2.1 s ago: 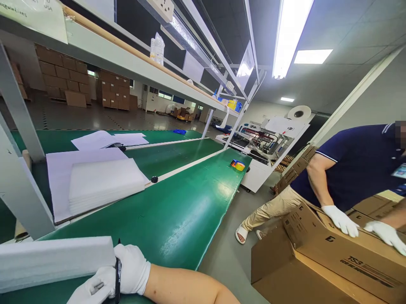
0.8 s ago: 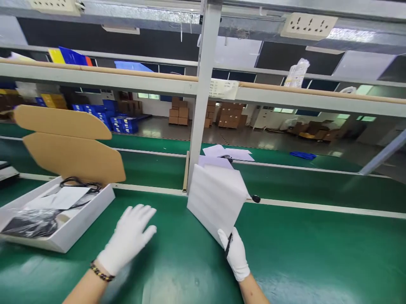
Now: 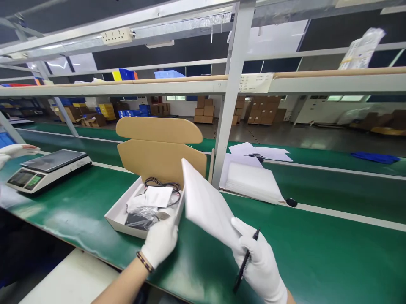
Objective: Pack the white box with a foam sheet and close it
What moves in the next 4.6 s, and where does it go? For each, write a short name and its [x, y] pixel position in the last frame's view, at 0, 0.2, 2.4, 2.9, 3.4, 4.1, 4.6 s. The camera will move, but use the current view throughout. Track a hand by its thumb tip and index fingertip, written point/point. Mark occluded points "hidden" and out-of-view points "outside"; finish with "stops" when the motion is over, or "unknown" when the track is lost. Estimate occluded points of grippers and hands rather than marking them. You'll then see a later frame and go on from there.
white foam sheet: [208, 205] [200, 218] hidden hidden hidden hidden hidden
white cardboard box: [150, 201] [188, 219] [214, 226] [213, 228] [212, 239] [214, 202] [213, 212]
black pen: [246, 261] [237, 266] [273, 213] [254, 207] [241, 243] [225, 227] [256, 242]
left hand: [172, 226]/[173, 220] [209, 299]/[217, 285] unknown
right hand: [237, 242]/[232, 239] [235, 248]/[221, 235] [260, 200]/[250, 206] [240, 203]/[249, 207] [231, 239]/[227, 218] [222, 241]/[222, 218] [246, 237]/[253, 240]

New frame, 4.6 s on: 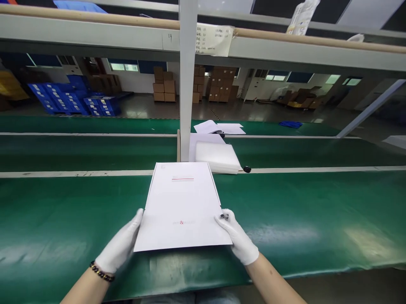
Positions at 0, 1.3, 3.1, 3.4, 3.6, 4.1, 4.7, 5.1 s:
white cardboard box: [182, 205] [185, 198] hidden hidden hidden [225, 209] [333, 194] [341, 196]
black pen: [224, 216] [233, 193] [252, 167] [270, 176] [246, 194] [194, 236] [348, 207] [346, 187]
right hand: [216, 215]/[221, 213] [225, 182]/[223, 189] [229, 168]/[233, 182] [240, 164]/[235, 172] unknown

